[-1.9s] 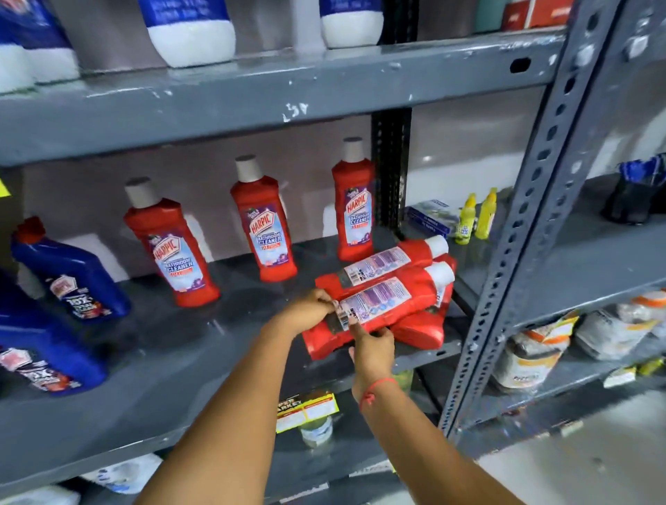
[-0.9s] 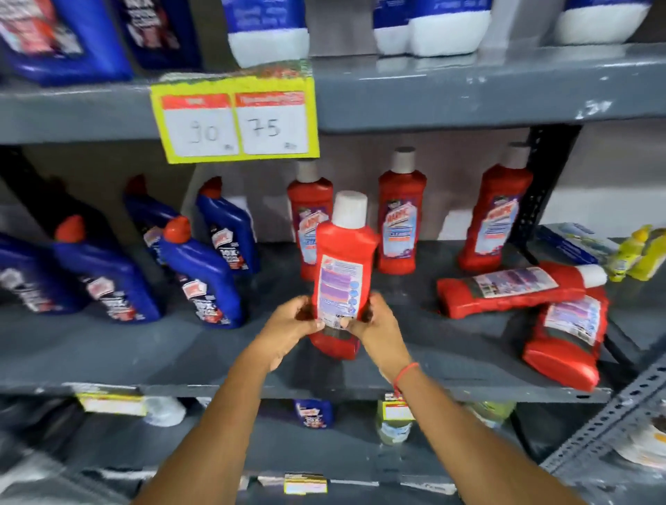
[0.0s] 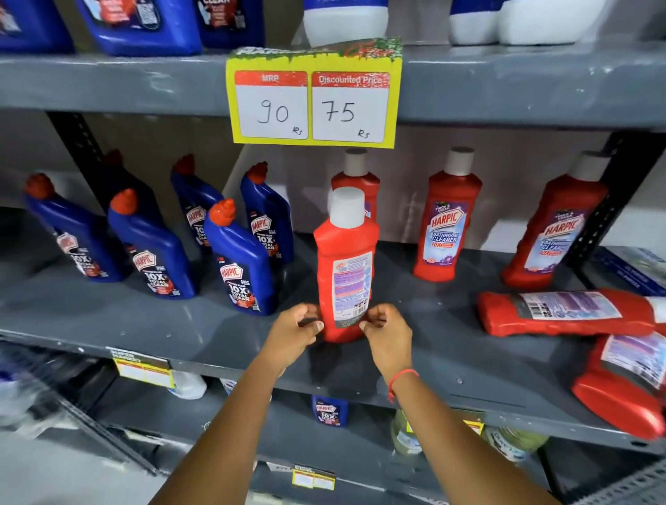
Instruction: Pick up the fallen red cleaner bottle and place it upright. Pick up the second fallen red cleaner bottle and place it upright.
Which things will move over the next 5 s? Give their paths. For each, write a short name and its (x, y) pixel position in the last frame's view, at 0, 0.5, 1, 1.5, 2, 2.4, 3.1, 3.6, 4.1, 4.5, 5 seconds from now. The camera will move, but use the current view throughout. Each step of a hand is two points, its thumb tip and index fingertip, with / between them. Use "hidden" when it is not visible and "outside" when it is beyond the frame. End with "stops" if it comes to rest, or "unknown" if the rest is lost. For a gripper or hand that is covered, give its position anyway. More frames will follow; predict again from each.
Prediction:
red Harpic cleaner bottle: (572, 310) (572, 310) (572, 310) (572, 310) (572, 310) (573, 311) (509, 278) (460, 275) (463, 274) (465, 266) (457, 270)
left hand: (321, 324)/(326, 317) (326, 327)/(326, 323) (329, 324)/(326, 304) (317, 327)/(316, 323) (474, 307)/(473, 299) (523, 291)/(523, 296) (460, 297)/(471, 284) (428, 317)/(432, 297) (431, 314)/(430, 294) (423, 309)/(439, 315) (430, 320)/(431, 303)
right hand: (363, 326)/(364, 316) (333, 332)/(346, 301) (354, 332)/(349, 306) (372, 330)/(367, 310) (520, 328)/(522, 334) (539, 317)/(552, 323) (486, 316)/(506, 291) (461, 319)/(468, 285) (455, 332)/(475, 315) (425, 321)/(458, 296) (449, 333)/(447, 302)

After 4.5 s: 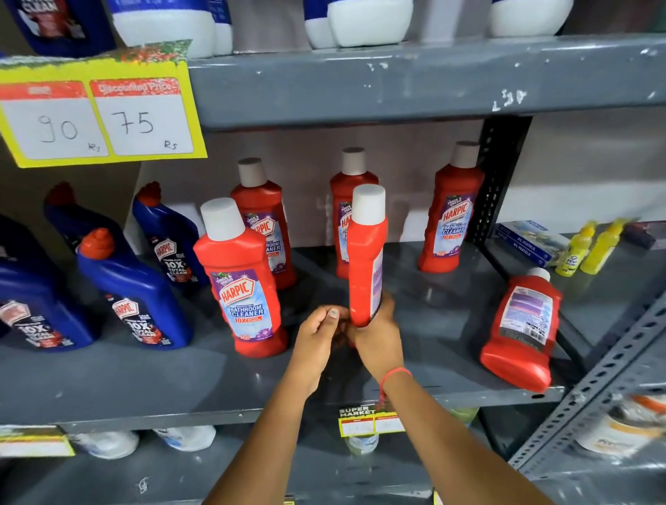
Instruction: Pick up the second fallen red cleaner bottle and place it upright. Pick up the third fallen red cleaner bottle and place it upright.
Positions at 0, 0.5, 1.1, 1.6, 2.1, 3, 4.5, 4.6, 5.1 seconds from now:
red Harpic cleaner bottle: (524, 324) (524, 324) (524, 324) (528, 323) (520, 321) (482, 252) (492, 250) (492, 253) (484, 254)
left hand: (338, 311)/(353, 314) (349, 320)/(350, 303) (338, 319)/(332, 323) (498, 325)/(502, 330) (499, 331)/(487, 325) (469, 299)/(468, 272) (445, 297)/(462, 287) (447, 293)/(457, 275) (457, 311)/(453, 295)
right hand: (342, 322)/(372, 291) (367, 329)/(364, 299) (390, 319)/(390, 302) (551, 330)/(555, 324) (528, 338)/(520, 330) (487, 293)/(494, 261) (466, 308)/(480, 282) (476, 314)/(476, 284) (480, 322)/(474, 294)

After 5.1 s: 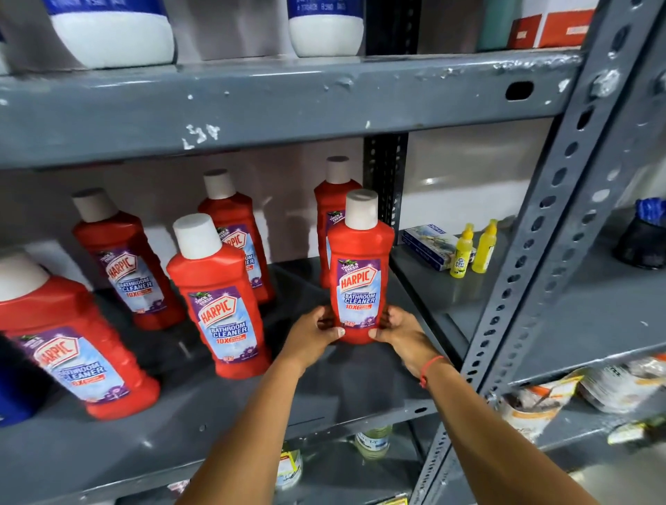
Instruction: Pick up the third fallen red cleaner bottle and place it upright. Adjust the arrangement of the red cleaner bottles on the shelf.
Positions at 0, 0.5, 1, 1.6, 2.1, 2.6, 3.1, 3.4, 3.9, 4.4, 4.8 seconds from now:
red Harpic cleaner bottle: (60, 342) (60, 342) (60, 342) (60, 342) (60, 342) (60, 342) (60, 342) (60, 342) (70, 342) (66, 364) (78, 357)
red Harpic cleaner bottle: (218, 301) (218, 301) (218, 301) (218, 301) (225, 299) (232, 322) stops
red Harpic cleaner bottle: (359, 271) (361, 273) (375, 297) stops
left hand: (343, 331)/(342, 313) (347, 334)/(339, 319) (356, 360)/(350, 344) (296, 362)/(298, 355) (219, 366)/(223, 348) (224, 394)/(222, 374) (168, 416)/(177, 410) (65, 421)/(70, 404) (95, 409)/(98, 384) (92, 436)/(92, 411) (98, 435)/(97, 407)
right hand: (368, 338)/(362, 310) (371, 333)/(361, 311) (384, 358)/(378, 335) (336, 422)/(336, 392) (250, 364)/(250, 341) (255, 392)/(255, 365) (273, 414)/(264, 410) (151, 424)/(155, 403) (121, 408)/(135, 387) (114, 432)/(135, 397) (127, 425)/(142, 397)

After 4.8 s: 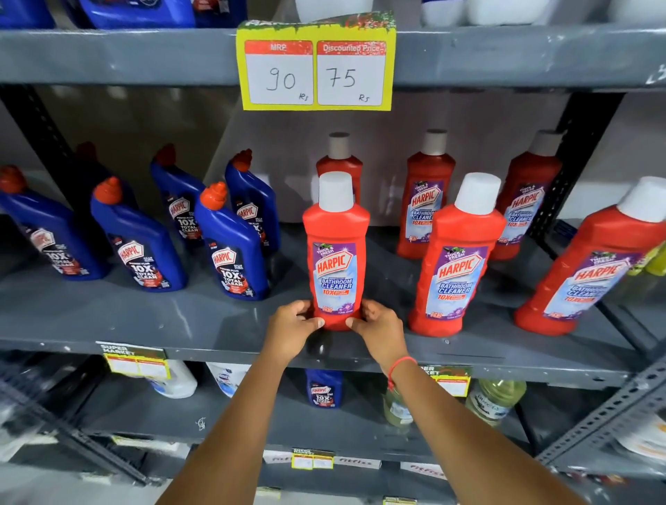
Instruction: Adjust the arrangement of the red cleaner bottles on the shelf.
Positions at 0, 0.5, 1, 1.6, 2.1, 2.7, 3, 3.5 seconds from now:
red Harpic cleaner bottle: (456, 260) (456, 260) (456, 260) (442, 255) (451, 255) stops
left hand: (322, 322)/(316, 303) (313, 322)/(307, 306) (406, 336)/(401, 317) (417, 319)/(415, 306) (424, 317)/(415, 304) (540, 322)/(532, 299) (548, 322)/(540, 302) (539, 319)/(528, 303)
right hand: (345, 320)/(350, 304) (337, 319)/(342, 302) (458, 328)/(474, 309) (447, 316)/(445, 300) (455, 321)/(456, 298) (555, 325)/(571, 302) (562, 325)/(569, 305) (554, 320)/(560, 300)

